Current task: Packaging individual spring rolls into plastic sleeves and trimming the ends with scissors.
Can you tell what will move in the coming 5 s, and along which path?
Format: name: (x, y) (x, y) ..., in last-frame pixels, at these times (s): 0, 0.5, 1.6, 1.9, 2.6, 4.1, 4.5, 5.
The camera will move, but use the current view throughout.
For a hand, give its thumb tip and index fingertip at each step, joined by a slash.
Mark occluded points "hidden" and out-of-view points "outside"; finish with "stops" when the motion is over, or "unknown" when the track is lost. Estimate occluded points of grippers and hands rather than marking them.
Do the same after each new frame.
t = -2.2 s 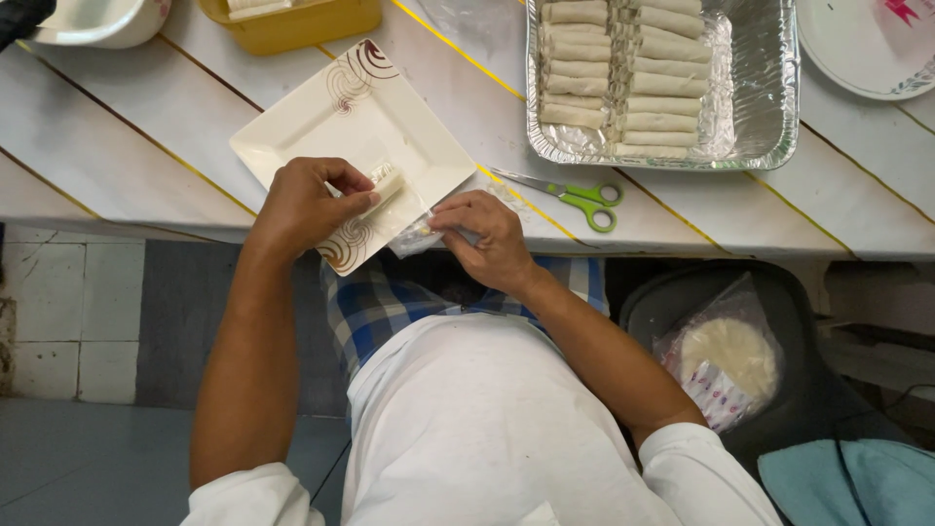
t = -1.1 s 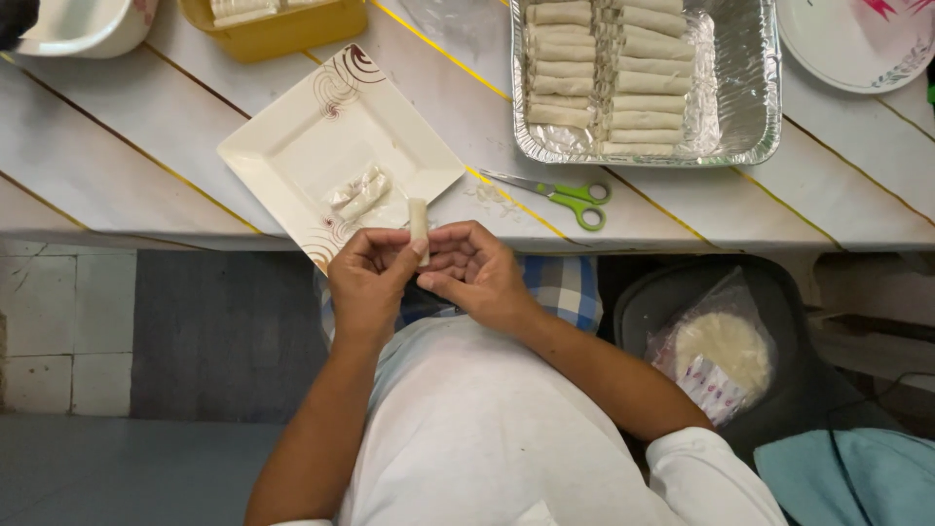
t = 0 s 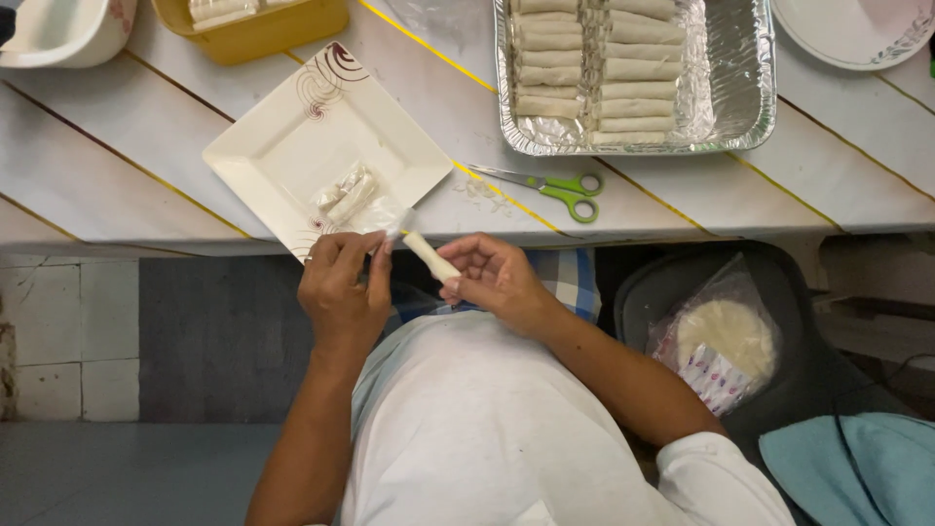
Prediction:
spring roll: (430, 257) (412, 247) (394, 225) (385, 215) (371, 215) (362, 206) stops
left hand: (387, 242)/(384, 239) (356, 230)/(352, 226) (396, 249)/(390, 248) (397, 248)/(391, 248) (391, 254)/(388, 250) (408, 251)/(404, 254) (413, 248)/(402, 248) (324, 187)/(305, 156)
right hand: (446, 285)/(441, 251) (425, 267)/(420, 243) (406, 247)/(408, 221) (401, 241)/(405, 217) (375, 236)/(385, 212) (372, 230)/(377, 195) (368, 227)/(371, 196) (403, 191)/(392, 185)

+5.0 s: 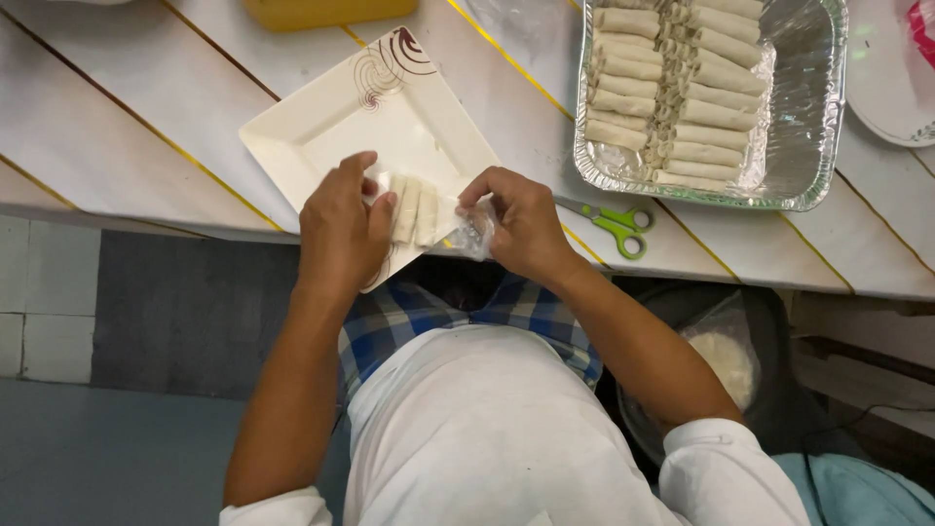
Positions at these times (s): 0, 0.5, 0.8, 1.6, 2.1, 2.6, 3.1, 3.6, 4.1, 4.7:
clear plastic sleeve with spring rolls: (432, 216) (453, 183) (445, 177) (408, 175) (405, 188) (405, 206) (418, 207) (403, 175) (393, 172) (412, 170)
spring roll: (427, 215) (445, 183) (443, 181) (409, 179) (403, 192) (399, 209) (415, 212) (407, 180) (396, 175) (412, 170)
left hand: (387, 195)/(370, 157) (416, 197)/(394, 112) (413, 182)/(416, 171) (379, 176)/(375, 163) (383, 202)/(388, 167) (365, 206)/(396, 175) (409, 234)/(395, 179) (402, 198)/(373, 159) (351, 199)/(307, 142) (417, 209)/(385, 141)
right hand: (470, 210)/(461, 203) (462, 156)/(468, 148) (464, 144)/(479, 128) (439, 212)/(465, 154) (427, 173)/(445, 145) (450, 198)/(455, 189) (487, 167)/(489, 181) (458, 153)/(443, 119) (438, 163)/(429, 135) (472, 180)/(469, 153)

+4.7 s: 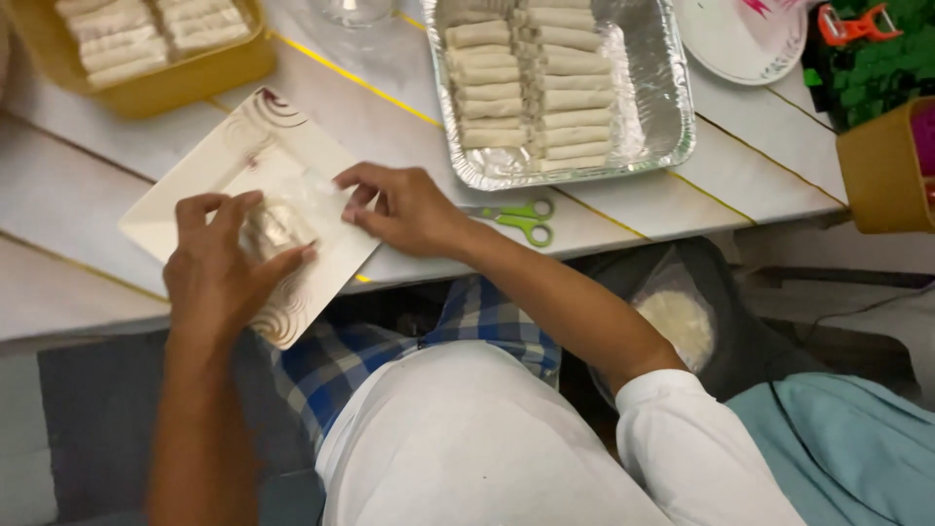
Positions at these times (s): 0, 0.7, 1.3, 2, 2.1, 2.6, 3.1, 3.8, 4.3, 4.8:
spring roll: hidden (474, 61) (474, 61) (469, 51) (470, 50) (478, 39) (478, 50) (488, 39) (476, 50) (476, 50)
left hand: (306, 258)/(255, 202) (290, 262)/(264, 194) (248, 269)/(192, 197) (232, 258)/(177, 194) (231, 258)/(176, 194) (224, 256)/(172, 194) (222, 244)/(175, 187) (218, 253)/(172, 197) (214, 255)/(166, 202) (212, 254)/(161, 201)
right hand: (350, 216)/(338, 191) (537, 41)/(527, 13) (503, 53)/(474, 29) (493, 48)/(478, 55) (480, 48)/(477, 53) (486, 41)/(482, 34) (484, 39)/(467, 38) (500, 37)/(491, 20) (503, 93)/(508, 83) (513, 68)/(520, 50)

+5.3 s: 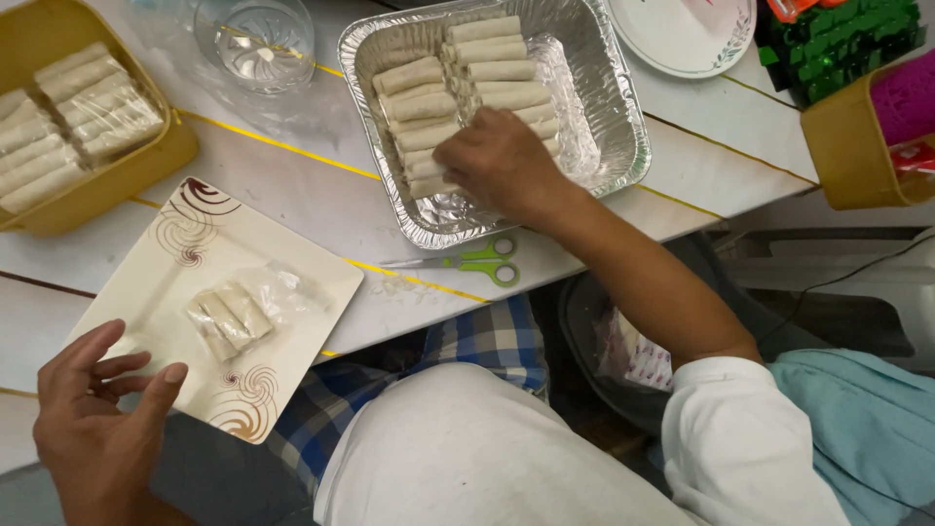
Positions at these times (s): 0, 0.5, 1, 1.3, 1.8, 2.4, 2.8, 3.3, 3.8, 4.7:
spring roll: (428, 136) (428, 136) (428, 136) (428, 136) (421, 143) (498, 60) (449, 94) (418, 140) hidden hidden
right hand: (448, 168)/(454, 167) (449, 135)/(451, 96) (459, 131)/(430, 115) (445, 138)/(441, 137) (433, 144)/(433, 132) (499, 67)/(496, 54) (448, 103)/(452, 85) (443, 136)/(441, 136) (445, 90)/(433, 101) (426, 122)/(425, 108)

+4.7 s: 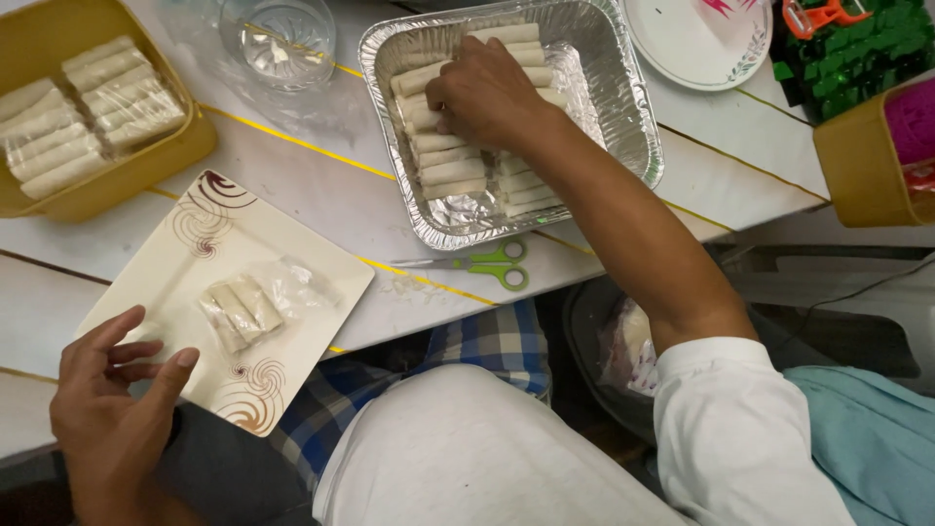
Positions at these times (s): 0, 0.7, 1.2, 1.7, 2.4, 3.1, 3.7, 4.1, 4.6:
clear plastic sleeve with spring rolls: (262, 304) (262, 304) (248, 306) (261, 309) (269, 281) (248, 307) stops
spring roll: (432, 115) (250, 293) (285, 318) (266, 280) (279, 302) (247, 296) (238, 296) stops
left hand: (186, 352)/(135, 312) (225, 322)/(213, 291) (231, 346)/(182, 283) (241, 302)/(214, 269) (218, 235)/(211, 239) (150, 304)/(143, 291) (148, 309)/(139, 296) stops
right hand: (443, 123)/(442, 109) (257, 311)/(251, 271) (287, 329)/(286, 302) (270, 295)/(274, 265) (291, 318)/(286, 288) (253, 295)/(249, 281) (242, 294)/(240, 284) stops

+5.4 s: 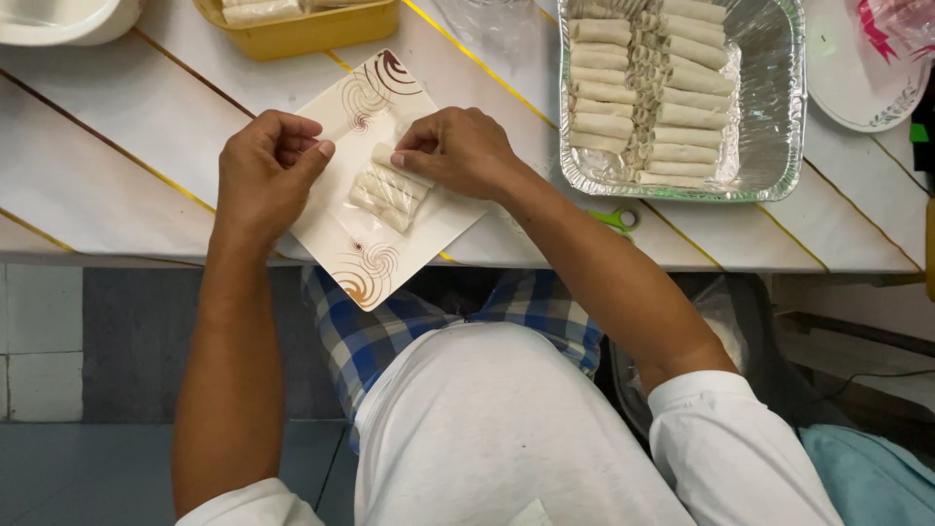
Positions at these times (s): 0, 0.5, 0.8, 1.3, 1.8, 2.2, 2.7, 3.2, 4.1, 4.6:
clear plastic sleeve with spring rolls: (386, 186) (388, 183) (406, 169) stops
spring roll: (402, 165) (404, 164) (417, 156) (447, 218) (452, 215) (452, 224) (452, 231) (454, 233) (410, 207) (422, 211)
left hand: (322, 146)/(317, 134) (322, 144)/(313, 130) (359, 194)/(328, 157) (460, 233)/(449, 201) (457, 229)/(443, 206) (461, 238)/(442, 217) (463, 238)/(453, 213) (459, 242)/(457, 222) (397, 189)/(391, 169) (401, 198)/(397, 188)
right hand: (404, 162)/(400, 156) (409, 172)/(406, 150) (420, 178)/(423, 146) (453, 238)/(454, 202) (466, 227)/(473, 184) (469, 233)/(471, 218) (465, 224)/(464, 222) (463, 233)/(464, 223) (467, 239)/(479, 202) (458, 231)/(462, 212)

